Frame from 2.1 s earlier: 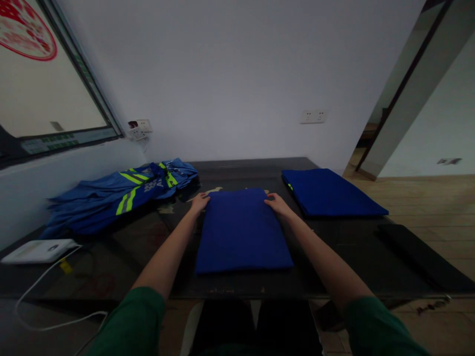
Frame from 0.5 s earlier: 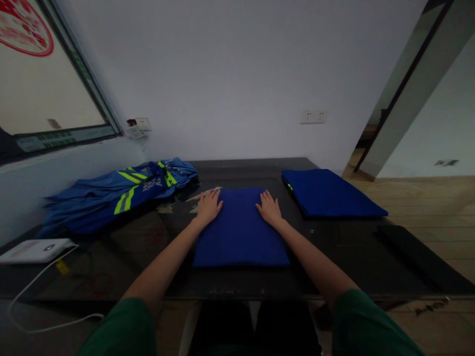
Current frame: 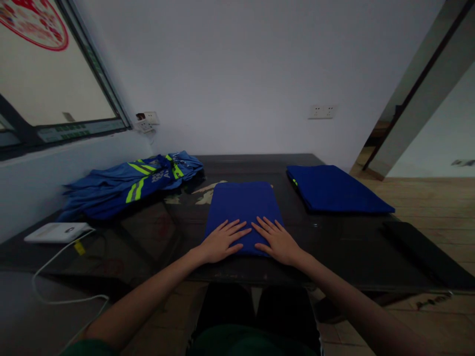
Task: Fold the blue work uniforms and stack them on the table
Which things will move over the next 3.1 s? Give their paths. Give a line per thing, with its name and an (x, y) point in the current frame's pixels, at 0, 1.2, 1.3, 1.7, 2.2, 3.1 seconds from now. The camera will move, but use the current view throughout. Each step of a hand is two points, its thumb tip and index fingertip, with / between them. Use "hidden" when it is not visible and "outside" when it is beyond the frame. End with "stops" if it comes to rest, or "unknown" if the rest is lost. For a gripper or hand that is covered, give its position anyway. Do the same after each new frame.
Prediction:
folded dark blue uniform: (243, 213) (243, 215) (244, 215) (255, 208) (334, 171) (335, 182)
left hand: (242, 246)/(251, 230) (220, 191)/(223, 189) (221, 191)/(223, 188) (230, 187)/(230, 178) (295, 157)/(293, 147) (308, 182)/(298, 171)
right hand: (255, 245)/(252, 224) (283, 219)/(285, 208) (279, 219)/(280, 206) (285, 213)/(278, 192) (364, 175)/(357, 163) (367, 195)/(353, 189)

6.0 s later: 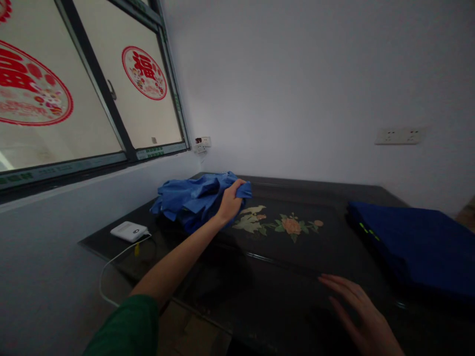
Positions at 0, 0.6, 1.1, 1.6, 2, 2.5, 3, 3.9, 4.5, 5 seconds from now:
light blue work shirt with thin reflective stripes: (199, 196) (234, 267) (233, 267) (274, 288) (276, 287) (301, 309) (288, 318) (294, 336) (286, 332) (294, 336)
dark blue uniform with wide reflective stripes: (222, 193) (222, 193) (203, 208) (184, 196) (187, 211) stops
left hand: (244, 189)/(250, 189) (261, 258)/(273, 250) (220, 222)/(219, 220) (200, 207)/(201, 201) outside/(312, 345) (242, 281)/(252, 283) (241, 237)/(240, 237) (261, 252)/(259, 253) (259, 232)/(259, 230) (270, 273)/(266, 260)
right hand: (332, 301)/(320, 282) (333, 298)/(325, 260) (317, 289)/(296, 277) (403, 255)/(390, 257) (367, 223)/(360, 221) (466, 265)/(440, 251) unknown

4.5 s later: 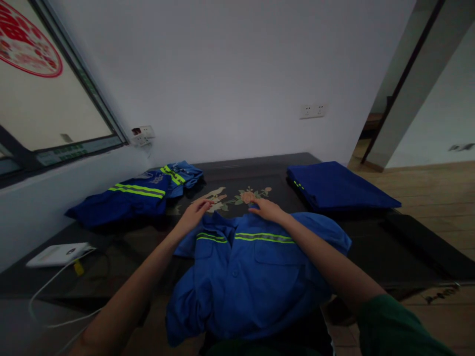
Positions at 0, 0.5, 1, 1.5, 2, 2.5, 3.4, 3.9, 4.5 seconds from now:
light blue work shirt with thin reflective stripes: (249, 272) (251, 270) (256, 266) (254, 266) (254, 273) (258, 272) (267, 272) (248, 245) (249, 269)
left hand: (214, 206)/(215, 205) (228, 234)/(225, 226) (212, 202)/(217, 204) (208, 206)/(212, 210) (201, 218)/(201, 215) (213, 235)/(214, 226) (174, 180)/(171, 179) (167, 135)/(173, 126) (218, 219)/(221, 216)
right hand: (250, 210)/(249, 200) (271, 187)/(277, 200) (302, 216)/(293, 204) (291, 212)/(292, 217) (301, 218)/(295, 212) (297, 227)/(288, 218) (354, 140)/(345, 150) (316, 134)/(309, 137) (282, 211)/(274, 203)

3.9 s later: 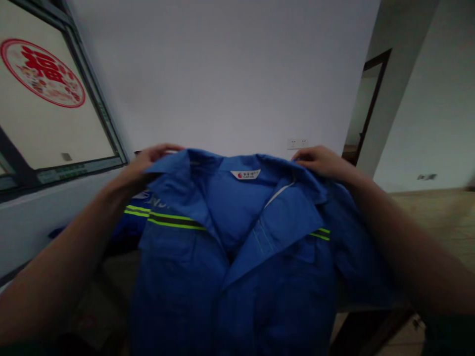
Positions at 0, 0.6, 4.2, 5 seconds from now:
light blue work shirt with thin reflective stripes: (241, 262) (242, 295) (231, 244) (233, 264)
left hand: (179, 165)/(182, 158) (212, 241)/(215, 238) (198, 157)/(195, 159) (230, 223)/(235, 216)
right hand: (295, 167)/(290, 169) (274, 233)/(266, 225) (270, 155)/(270, 155) (245, 224)/(236, 223)

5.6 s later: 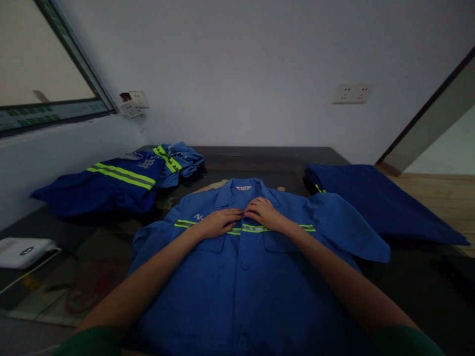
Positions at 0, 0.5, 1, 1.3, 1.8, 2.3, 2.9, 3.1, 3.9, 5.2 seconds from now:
left hand: (235, 224)/(245, 221) (234, 223)/(245, 219) (234, 222)/(244, 216) (234, 221)/(243, 212) (228, 189)/(231, 185) (231, 182)/(229, 182) (230, 178)/(229, 173) (226, 179)/(233, 176) (221, 181)/(223, 177) (174, 203)/(179, 207)
right hand: (245, 216)/(243, 215) (245, 226)/(242, 225) (249, 235)/(242, 229) (247, 238)/(239, 229) (260, 184)/(259, 180) (262, 182)/(261, 179) (261, 180)/(258, 177) (265, 176)/(258, 175) (251, 179)/(250, 176) (220, 192)/(224, 186)

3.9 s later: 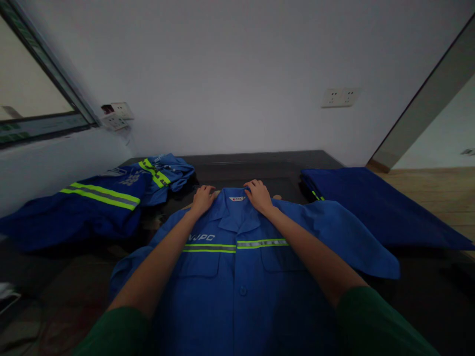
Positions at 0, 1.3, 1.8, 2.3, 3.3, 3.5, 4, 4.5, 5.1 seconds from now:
left hand: (214, 193)/(215, 189) (159, 225)/(167, 228) unknown
right hand: (245, 190)/(243, 187) (212, 206)/(217, 198) (211, 209)/(215, 198) (210, 209)/(214, 198) (213, 206)/(216, 195) (195, 207)/(196, 196) (163, 224)/(169, 211) (166, 221)/(170, 211) (273, 190)/(267, 190)

